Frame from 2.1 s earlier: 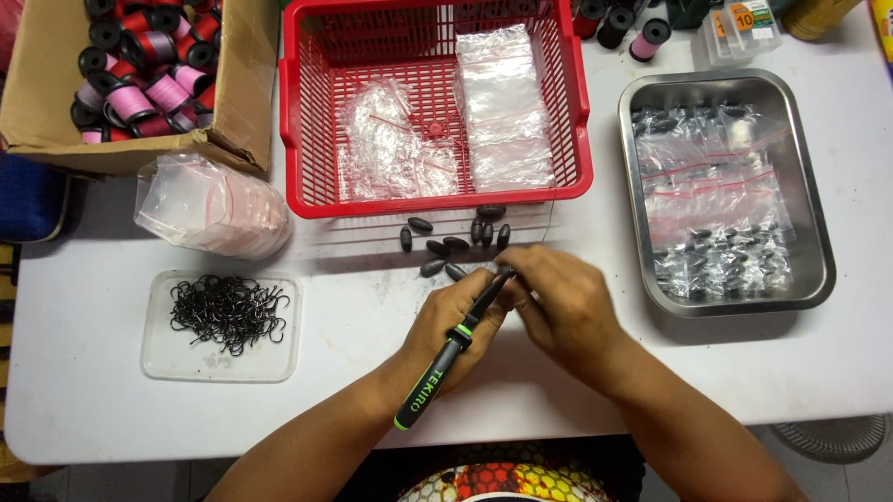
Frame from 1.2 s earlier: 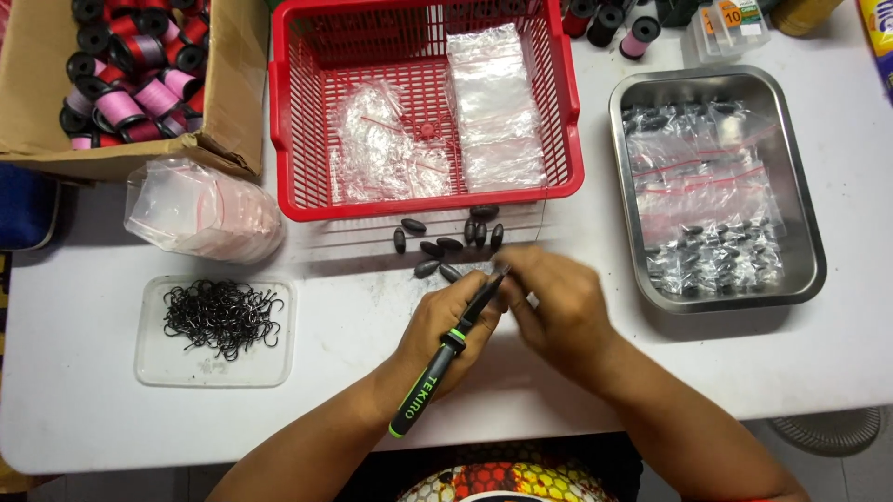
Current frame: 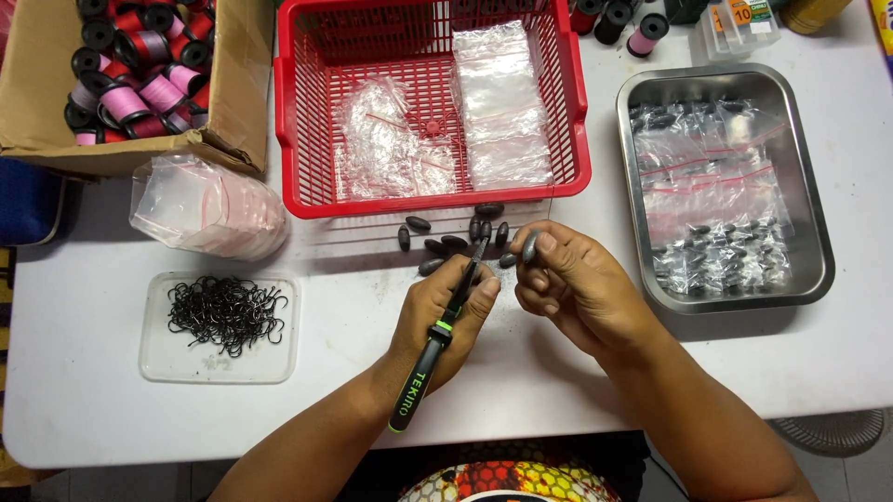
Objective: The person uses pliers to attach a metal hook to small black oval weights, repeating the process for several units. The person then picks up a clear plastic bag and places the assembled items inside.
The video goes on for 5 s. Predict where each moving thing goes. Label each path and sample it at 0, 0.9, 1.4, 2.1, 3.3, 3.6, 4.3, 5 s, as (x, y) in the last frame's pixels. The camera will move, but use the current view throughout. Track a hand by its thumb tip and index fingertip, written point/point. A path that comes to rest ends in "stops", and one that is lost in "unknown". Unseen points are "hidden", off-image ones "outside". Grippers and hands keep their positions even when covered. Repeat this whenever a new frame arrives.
black and green needle-nose pliers: (438, 336) (458, 340) (452, 338) (428, 344) (437, 340) (449, 339) (455, 343) (458, 338)
small black oval weight: (529, 247) hidden hidden (517, 274) (544, 242) (516, 264) stops
left hand: (494, 280)/(494, 295) (505, 292)/(504, 312) (500, 285)/(505, 303) (483, 274)/(497, 262) (489, 275)/(506, 266) (498, 285)/(506, 301) (502, 288)/(502, 309) (503, 291)/(506, 309)
right hand: (540, 233)/(513, 245) (498, 279)/(488, 263) (513, 262)/(509, 248) (524, 282)/(509, 259) (535, 248)/(535, 226) (517, 269)/(506, 247) (503, 270)/(499, 247) (513, 262)/(504, 248)

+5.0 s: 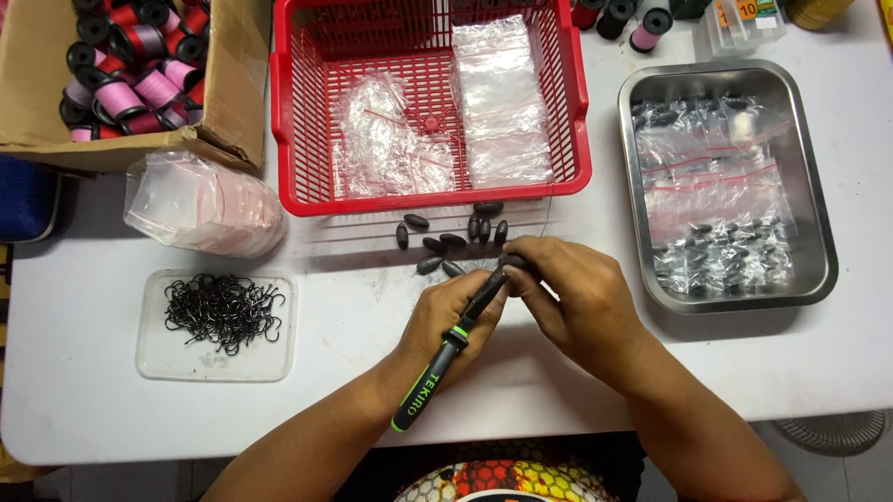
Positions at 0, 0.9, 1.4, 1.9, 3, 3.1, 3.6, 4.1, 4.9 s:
small black oval weight: (515, 261) (533, 260) hidden hidden hidden hidden hidden hidden (520, 270)
right hand: (511, 262)/(502, 247) (523, 265)/(512, 248) (499, 292)/(487, 271) (504, 297)/(489, 269) (510, 285)/(499, 266) (511, 280)/(501, 261) (514, 276)/(503, 256) (525, 262)/(511, 248) (511, 275)/(502, 253)

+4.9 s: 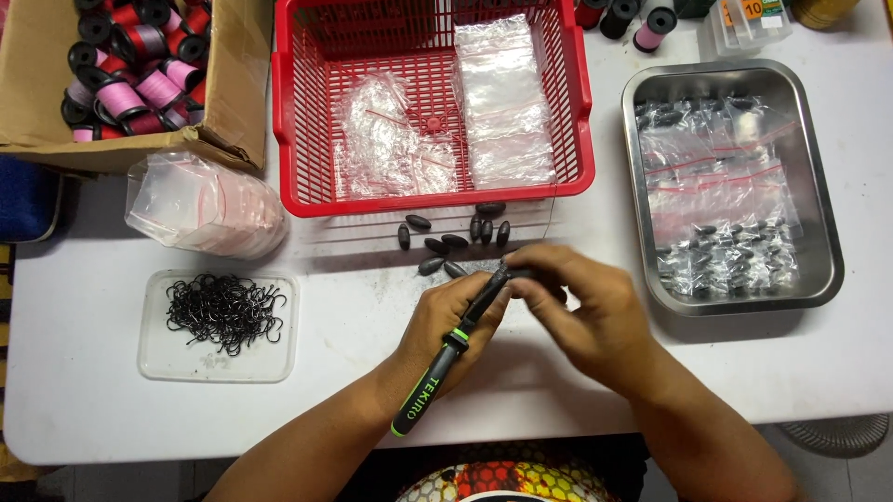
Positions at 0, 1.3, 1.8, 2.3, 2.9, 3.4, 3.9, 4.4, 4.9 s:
black and green needle-nose pliers: (455, 340) (458, 347) (457, 347) (459, 344) (444, 340) (429, 332) (429, 331) (430, 331) (452, 340)
small black oval weight: (520, 273) hidden (528, 265) (539, 258) (553, 250) (517, 265) (505, 280) (500, 281) (510, 267)
left hand: (507, 294)/(515, 303) (503, 301)/(503, 317) (506, 296)/(507, 317) (505, 301)/(499, 320) (497, 279)/(511, 278) (492, 284)/(486, 280) (502, 290)/(485, 285) (511, 296)/(496, 288) (518, 308)/(495, 321)
right hand: (512, 279)/(502, 256) (506, 290)/(490, 270) (524, 268)/(517, 250) (518, 268)/(506, 254) (557, 255)/(541, 240) (526, 245)/(496, 263) (511, 262)/(484, 277) (508, 265)/(489, 260) (507, 273)/(493, 252)

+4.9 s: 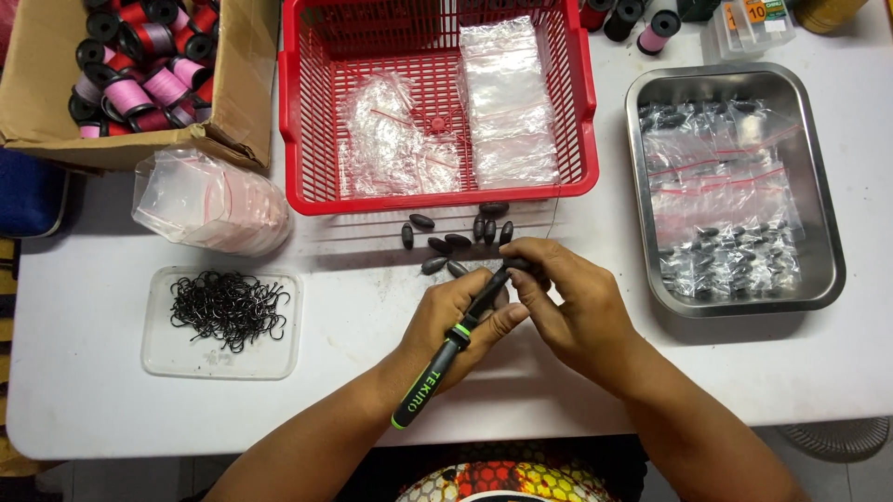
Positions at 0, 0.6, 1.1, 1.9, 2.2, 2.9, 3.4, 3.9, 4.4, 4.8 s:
black and green needle-nose pliers: (458, 336) (467, 337) (470, 338) (467, 348) (466, 343) (469, 340) (447, 335) (429, 321) (430, 318) (446, 331)
small black oval weight: (516, 264) (528, 262) (534, 260) (533, 263) (525, 269) (526, 273) (559, 252) (514, 289) (511, 296) (540, 259)
left hand: (525, 305)/(501, 318) (543, 343)/(499, 320) (546, 350)/(503, 318) (547, 359)/(503, 327) (542, 356)/(501, 322) (548, 355)/(506, 321) (521, 310)/(497, 303) (513, 278)/(506, 292) (512, 284)/(504, 300) (518, 298)/(501, 307)
right hand: (514, 270)/(500, 249) (523, 264)/(510, 246) (529, 267)/(518, 245) (527, 267)/(516, 250) (521, 276)/(511, 259) (522, 283)/(507, 259) (553, 262)/(547, 241) (516, 307)/(514, 279) (502, 312)/(491, 290) (537, 267)/(529, 250)

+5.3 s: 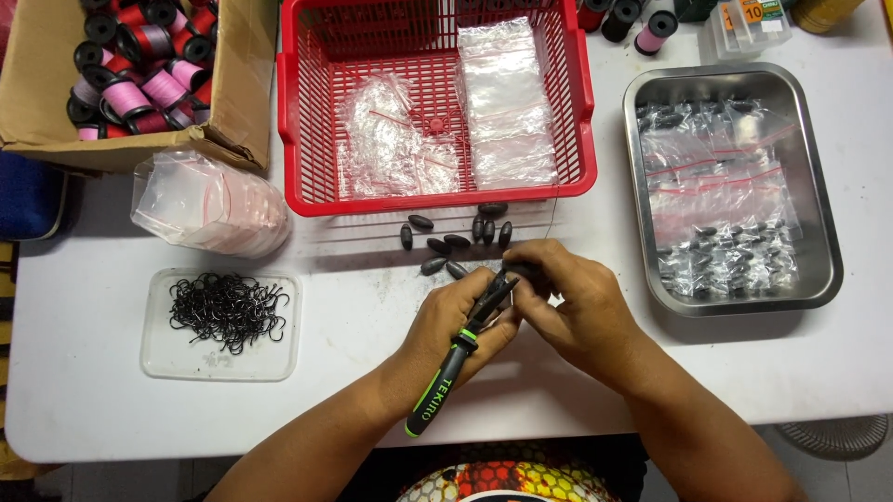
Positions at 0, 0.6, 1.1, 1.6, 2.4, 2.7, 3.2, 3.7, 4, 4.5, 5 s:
black and green needle-nose pliers: (465, 342) (466, 343) (463, 338) (463, 340) (462, 342) (465, 341) (454, 333) (428, 315) (410, 300) (398, 288) (372, 281)
small black oval weight: (520, 269) (537, 262) (552, 255) hidden hidden hidden (566, 239) (598, 237) hidden hidden hidden
left hand: (519, 315)/(501, 316) (516, 313)/(502, 312) (520, 319)/(503, 317) (525, 319)/(509, 315) (523, 321)/(503, 318) (528, 323)/(510, 318) (517, 307)/(504, 308) (498, 274)/(488, 283) (467, 241)/(473, 274) (444, 231)/(469, 258) (413, 219)/(440, 238)
right hand: (516, 275)/(507, 259) (499, 296)/(494, 279) (541, 260)/(531, 241) (513, 281)/(505, 264) (503, 298)/(491, 285) (511, 289)/(499, 270) (567, 247)/(572, 229) (602, 242)/(596, 220) (491, 298)/(496, 290) (451, 364)/(437, 355) (464, 374)/(467, 370)

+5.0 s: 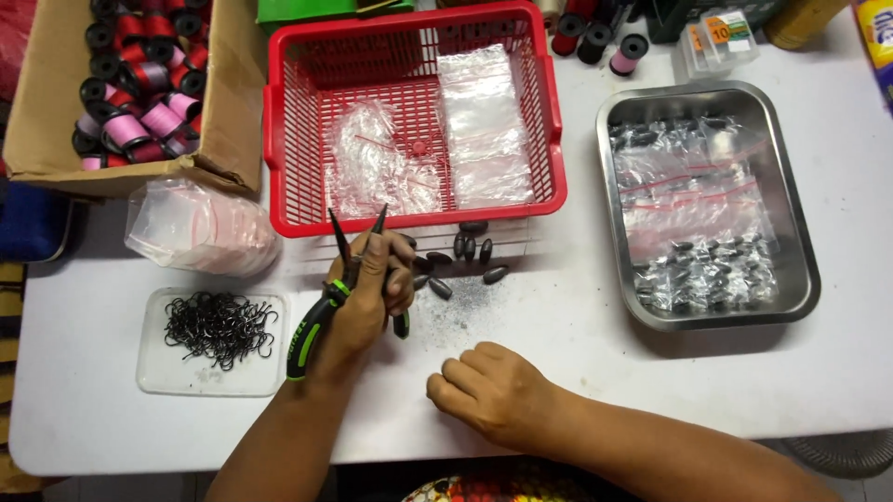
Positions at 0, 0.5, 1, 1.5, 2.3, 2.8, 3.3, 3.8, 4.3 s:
black and green needle-nose pliers: (345, 298) (351, 313) (372, 342) (356, 342) (312, 376) (314, 372) (317, 369) (353, 347) (353, 347)
left hand: (383, 239)/(412, 257) (403, 254)/(413, 284) (415, 302)/(406, 284) (397, 288)/(416, 293) (340, 307)/(376, 310) (343, 310)/(374, 313) (354, 307)/(373, 307) (333, 340)/(328, 284) (337, 336)/(333, 287)
right hand: (436, 388)/(440, 384) (455, 385)/(440, 381) (523, 354)/(538, 349) (524, 345)/(531, 343) (521, 342)/(526, 337) (532, 353)/(544, 332) (525, 353)/(527, 347) (524, 352)/(521, 336) (523, 346)/(525, 336)

